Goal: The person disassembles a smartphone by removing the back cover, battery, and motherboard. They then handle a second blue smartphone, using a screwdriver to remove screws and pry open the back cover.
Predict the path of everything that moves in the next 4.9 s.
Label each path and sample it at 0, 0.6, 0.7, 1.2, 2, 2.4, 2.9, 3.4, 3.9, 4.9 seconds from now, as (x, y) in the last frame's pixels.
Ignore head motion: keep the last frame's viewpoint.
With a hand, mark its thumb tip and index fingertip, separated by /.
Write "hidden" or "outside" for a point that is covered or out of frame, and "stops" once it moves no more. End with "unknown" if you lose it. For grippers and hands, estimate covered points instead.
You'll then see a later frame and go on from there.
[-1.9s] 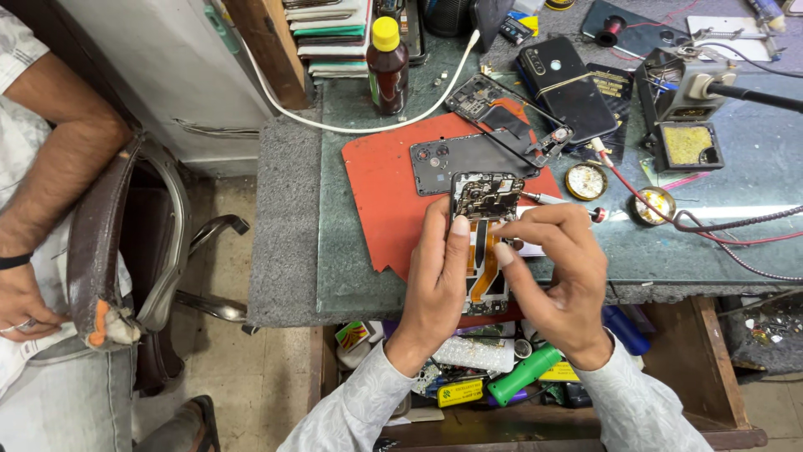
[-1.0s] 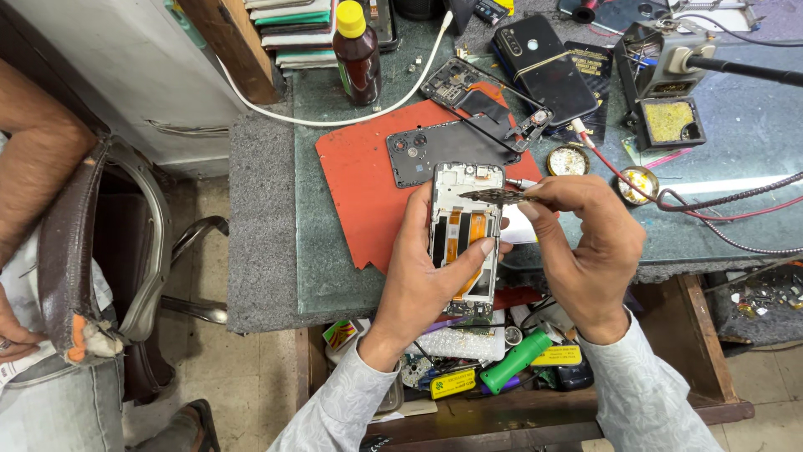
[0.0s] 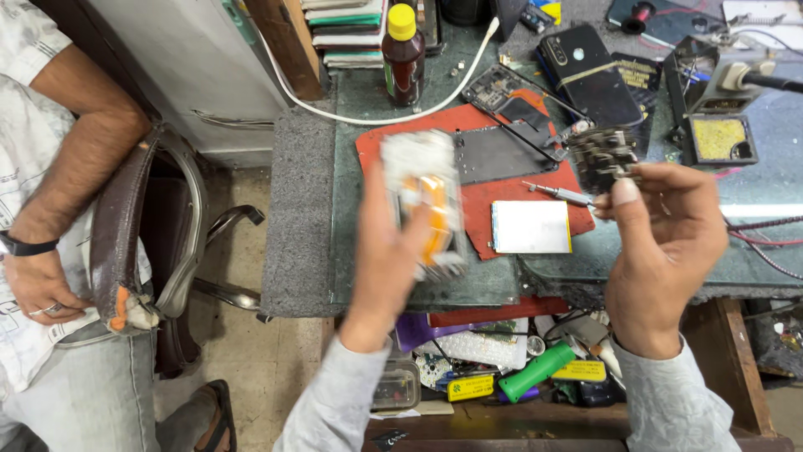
phone chassis with orange flex cables: (424, 203) (383, 175) stops
phone motherboard: (602, 159) (544, 194) (543, 201) (536, 206) (526, 223) (537, 210) (526, 210) (511, 222) (509, 225) (537, 206)
left hand: (428, 202)/(395, 143) (373, 190)/(347, 137) (383, 195)/(350, 142) (407, 176)/(370, 130) (529, 261)/(509, 183) (521, 240)/(495, 185) (495, 223)/(485, 208) (488, 225)/(475, 210) (488, 225)/(472, 217) (413, 194)/(397, 191)
right hand: (623, 185)/(642, 173) (586, 202)/(585, 190) (584, 204)/(579, 191) (577, 202)/(571, 188) (567, 222)/(559, 202) (564, 225)/(570, 205) (544, 238)/(562, 222) (523, 251)/(548, 240) (521, 256)/(545, 245) (555, 222)/(561, 212)

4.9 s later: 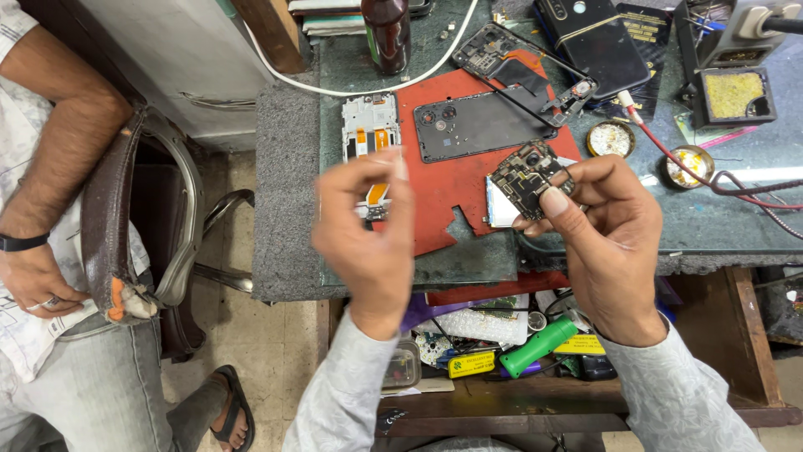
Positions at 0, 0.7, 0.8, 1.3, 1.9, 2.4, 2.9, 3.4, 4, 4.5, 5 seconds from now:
phone motherboard: (532, 178) (517, 179) (515, 180) (524, 175) (469, 167) (474, 168) (500, 181) (515, 172) (517, 170) (539, 182) (541, 191)
left hand: (397, 171)/(378, 168) (358, 158)/(324, 122) (456, 186)/(425, 128) (512, 211)/(510, 160) (417, 168)/(475, 140) (426, 170)/(481, 141) (450, 181)/(497, 174) (476, 205)/(488, 146) (491, 206)/(483, 147) (536, 232)/(533, 183) (543, 244)/(530, 200)
right hand: (552, 196)/(559, 184) (551, 193)/(547, 179) (548, 192)/(545, 178) (557, 198)/(545, 177) (532, 199)/(536, 175) (496, 217)/(527, 146) (504, 216)/(534, 154) (520, 206)/(554, 139) (520, 204)/(558, 136) (523, 206)/(571, 148) (532, 223)/(578, 175)

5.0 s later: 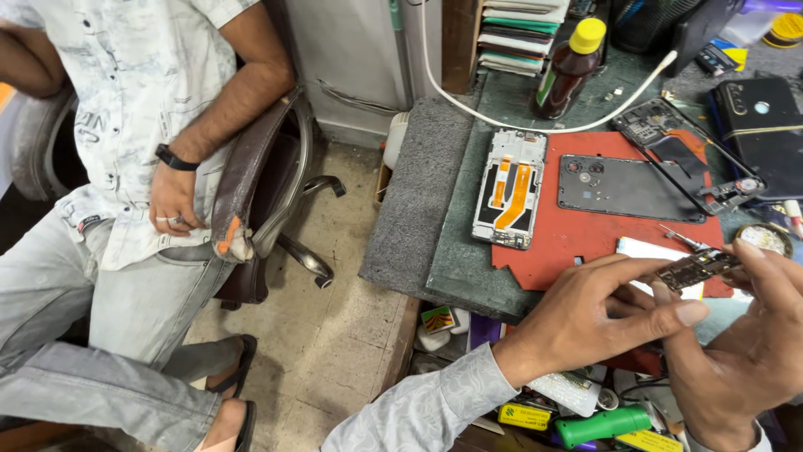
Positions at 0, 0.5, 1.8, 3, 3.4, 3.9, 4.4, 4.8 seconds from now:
phone motherboard: (694, 269) (689, 269) (285, 164) hidden hidden hidden hidden hidden
black phone midframe: (685, 157) (685, 157) (685, 157) (573, 167) (529, 155) (528, 150) (524, 147) (534, 129)
white phone battery: (654, 257) (654, 257) (654, 257) (654, 257) (654, 257) (655, 258) (619, 225) (508, 170)
left hand: (696, 320)/(674, 273) (690, 323)/(675, 282) (287, 186)/(320, 174) (491, 193)/(481, 147) (478, 179)/(480, 159) (556, 229)/(505, 141) (528, 231)/(461, 146) (532, 243)/(455, 160)
right hand: (665, 296)/(744, 266) (662, 295)/(734, 263) outside (572, 234)/(585, 220) (498, 241)/(510, 215) (649, 293)/(659, 233) (607, 262)/(633, 188) (533, 180)/(502, 138)

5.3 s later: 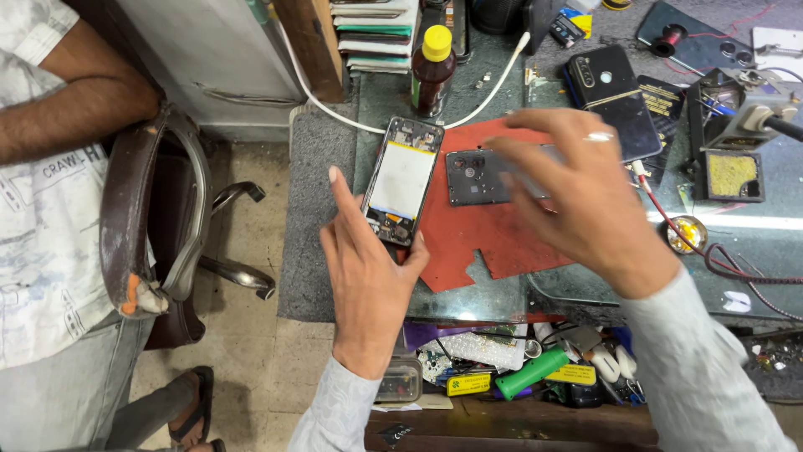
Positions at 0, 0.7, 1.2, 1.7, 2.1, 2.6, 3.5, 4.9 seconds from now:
black smartphone: (612, 100) (612, 100) (612, 107) (643, 180) (646, 197) (632, 208) (618, 224) (601, 287)
blue smartphone: (592, 115) (592, 115) (590, 115) (623, 190) (629, 201) (618, 209) (605, 219) (581, 303)
tan rubber band: (612, 97) (612, 97) (611, 96) (623, 183) (625, 194) (614, 202) (596, 224) hidden
red charging cable with white plug: (644, 182) hidden hidden (652, 300) (637, 313) (613, 324) (614, 344) (746, 368)
left hand: (416, 240)/(329, 175) (418, 212)/(333, 146) (539, 226)/(527, 188) (630, 193)/(616, 185) (633, 207)/(628, 190) (630, 217)/(630, 197) (619, 241)/(607, 223) (518, 134)/(518, 92)
right hand: (511, 181)/(492, 144) (617, 142)/(661, 107) (597, 135)/(668, 88) (667, 219)/(617, 197) (659, 236)/(624, 195) (629, 253)/(624, 198) (608, 274)/(616, 205) (595, 340)/(655, 285)

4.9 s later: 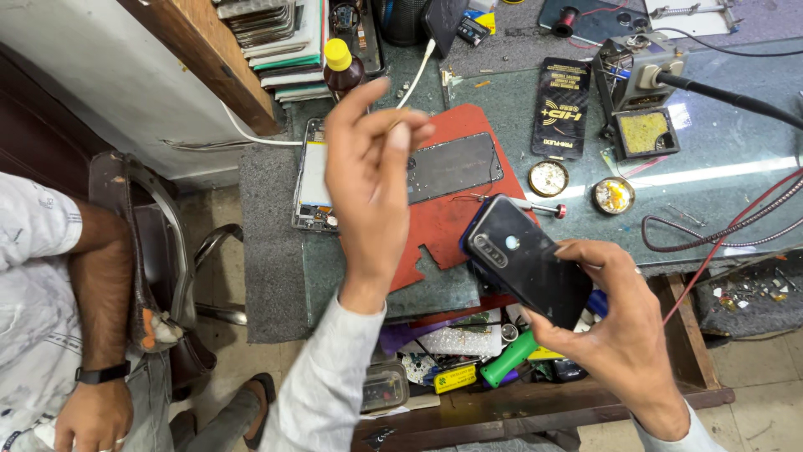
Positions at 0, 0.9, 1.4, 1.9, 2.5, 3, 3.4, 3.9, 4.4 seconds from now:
black smartphone: (529, 261) (552, 222) (533, 198) (563, 143) (574, 77) (541, 90) stops
blue smartphone: (509, 279) (532, 229) (471, 241) (440, 242) (432, 249) stops
red charging cable with white plug: (671, 311) (685, 278) (581, 301) (556, 254) (572, 190) (544, 198) (546, 199) (547, 197) (553, 196)
left hand: (402, 136)/(392, 99) (514, 190)/(505, 136) (470, 262)/(478, 212) (422, 255)/(447, 208) (406, 263)/(444, 222) (399, 258)/(439, 213) (399, 257)/(441, 229) (400, 255)/(443, 226) (396, 254)/(441, 219)
right hand: (528, 311)/(568, 249) (543, 279)/(590, 228) (562, 236)/(543, 197) (619, 139)/(540, 139) (629, 56)/(551, 83) (591, 76)/(521, 71) (592, 72)/(520, 69) (590, 71)/(519, 68) (584, 73)/(520, 72)

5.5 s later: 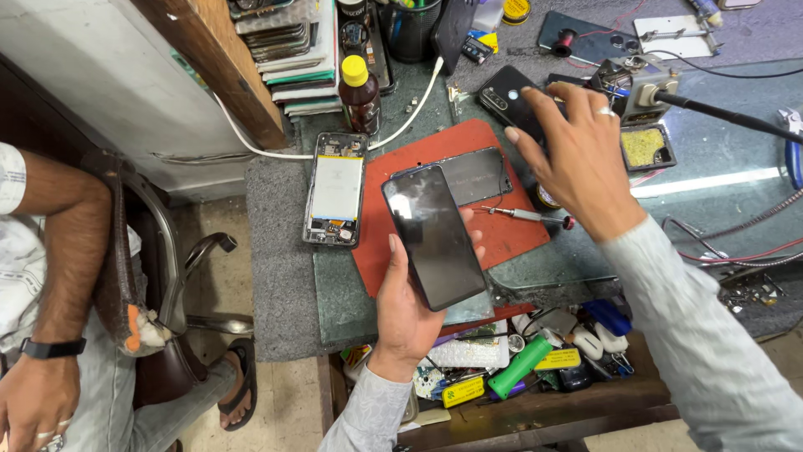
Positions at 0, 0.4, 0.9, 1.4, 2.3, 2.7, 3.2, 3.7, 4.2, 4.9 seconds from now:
blue smartphone: (434, 236) (429, 245) (431, 244) (430, 244) (434, 254) (441, 263) (446, 260) (436, 253) (422, 260) (469, 358)
small silver screwdriver with red cap: (526, 215) (526, 215) (521, 208) (522, 216) (548, 197) stops
left hand: (388, 236)/(446, 208) (385, 243)/(447, 219) (387, 240)/(445, 214) (387, 242)/(441, 213) (386, 255)/(453, 226) (390, 265)/(464, 238) (398, 258)/(470, 241) (392, 249)/(460, 227) (394, 264)/(420, 202) (440, 378)/(483, 337)
right hand: (513, 134)/(528, 91) (506, 214)/(510, 190) (534, 223)/(519, 195) (518, 225)/(519, 210) (548, 203)/(554, 192) (533, 207)/(543, 194) (502, 226)/(508, 204) (513, 219)/(504, 212) (470, 298)/(482, 253) (502, 336)/(501, 324)

